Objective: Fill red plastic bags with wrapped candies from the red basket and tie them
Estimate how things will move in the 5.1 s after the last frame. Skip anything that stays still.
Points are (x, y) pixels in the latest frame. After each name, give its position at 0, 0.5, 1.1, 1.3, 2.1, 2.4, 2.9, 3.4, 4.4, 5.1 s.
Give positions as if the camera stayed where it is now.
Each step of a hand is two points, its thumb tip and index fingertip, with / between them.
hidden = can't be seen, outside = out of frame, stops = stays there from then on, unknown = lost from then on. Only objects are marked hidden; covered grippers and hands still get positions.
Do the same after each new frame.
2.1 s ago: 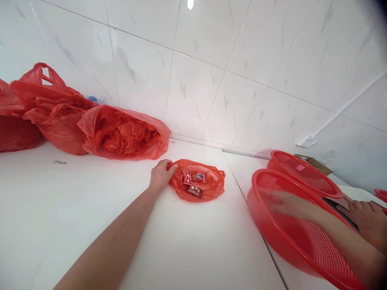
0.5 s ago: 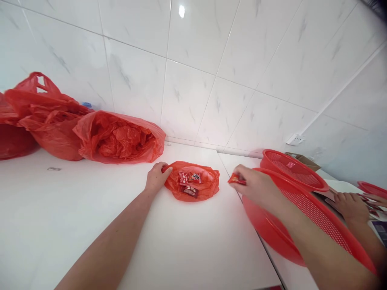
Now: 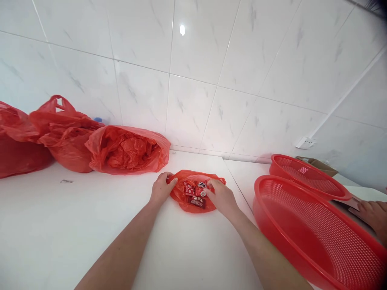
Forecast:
small red plastic bag: (195, 190) (196, 191) (196, 190) (196, 189) (199, 186) (204, 186) (198, 180) (199, 193) (204, 196) (196, 194)
left hand: (176, 179)/(173, 176) (174, 181)/(172, 173) (174, 176)/(168, 170) (175, 177)/(169, 173) unknown
right hand: (207, 189)/(208, 187) (215, 199)/(214, 203) (221, 188)/(227, 182) (220, 185)/(220, 186) (231, 179)/(230, 182) (241, 176)/(232, 173) (232, 169)/(227, 169) (235, 159)/(218, 162) (225, 170)/(224, 182) (203, 173)/(199, 180)

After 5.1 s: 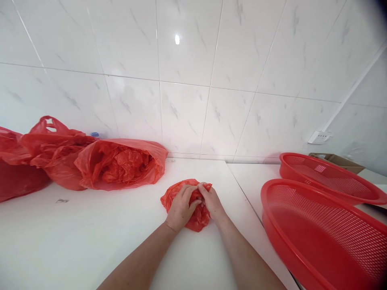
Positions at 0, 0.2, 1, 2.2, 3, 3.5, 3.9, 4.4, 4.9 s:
small red plastic bag: (193, 209) (193, 207) (190, 207) (190, 203) (186, 208) (189, 209) (187, 210) (191, 209) (193, 198)
left hand: (198, 199)/(202, 189) (195, 200)/(200, 199) (185, 192)/(182, 183) (176, 179)/(177, 182) (187, 189)/(184, 191) (188, 185)/(194, 196) (184, 188)/(184, 184) (189, 195)/(188, 192) (182, 190)/(180, 193)
right hand: (200, 184)/(197, 192) (202, 184)/(195, 191) (195, 199)/(196, 197) (206, 176)/(205, 190) (186, 185)/(183, 184) (191, 188)/(190, 188) (187, 196)/(189, 189) (194, 192)/(190, 186) (210, 181)/(205, 180)

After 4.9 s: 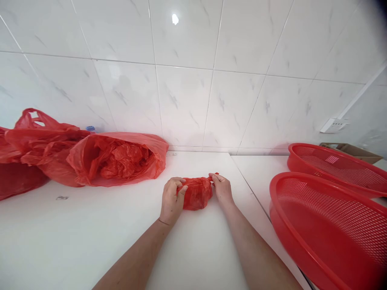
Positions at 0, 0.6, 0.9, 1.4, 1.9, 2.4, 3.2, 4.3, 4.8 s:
small red plastic bag: (196, 193) (193, 185) (191, 190) (188, 190) (189, 188) (186, 188) (194, 189) hidden hidden
left hand: (184, 186)/(182, 190) (189, 193)/(176, 169) (193, 197)/(187, 180) (196, 200)/(193, 196) (191, 192)/(189, 189) (176, 182)/(181, 175) (191, 194)/(188, 175) unknown
right hand: (213, 176)/(209, 174) (203, 184)/(207, 169) (191, 207)/(190, 181) (192, 190)/(191, 191) (192, 191)/(190, 183) (198, 184)/(193, 177) (200, 186)/(199, 177) (201, 188)/(199, 184) (200, 190)/(197, 187)

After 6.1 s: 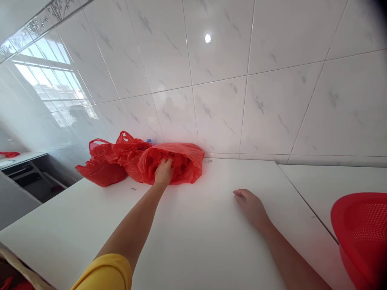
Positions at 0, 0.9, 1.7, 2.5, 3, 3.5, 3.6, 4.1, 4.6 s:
small red plastic bag: hidden (213, 204) (228, 187) (214, 207) (227, 203) (229, 194) (228, 195) (224, 190) (218, 197)
left hand: (172, 168)/(173, 161) (203, 194)/(203, 182) (206, 186)/(203, 188) unknown
right hand: (238, 197)/(234, 194) (226, 198)/(220, 195) (264, 187)/(261, 187) (220, 216)/(210, 211) (234, 202)/(236, 204) unknown

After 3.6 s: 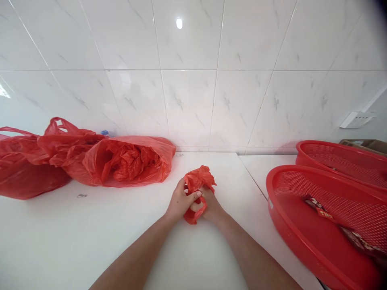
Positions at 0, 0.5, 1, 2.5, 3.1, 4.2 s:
small red plastic bag: (198, 188) (195, 183) (189, 191) (195, 195) (199, 196) (193, 195)
left hand: (197, 191)/(194, 182) (169, 181)/(165, 172) (178, 184)/(181, 175) (189, 197)/(189, 188) (185, 187)/(184, 189) (177, 184)/(173, 174)
right hand: (191, 202)/(187, 188) (212, 185)/(208, 180) unknown

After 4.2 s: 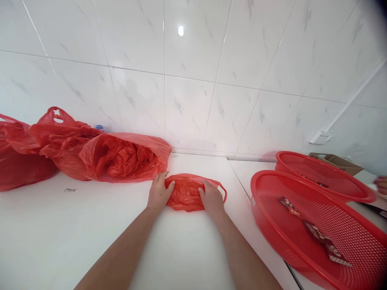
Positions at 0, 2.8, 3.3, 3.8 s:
small red plastic bag: (187, 193) (192, 197) stops
dark red wrapped candy: (287, 204) hidden hidden (275, 195)
left hand: (172, 181)/(169, 172) (170, 181)/(170, 180) stops

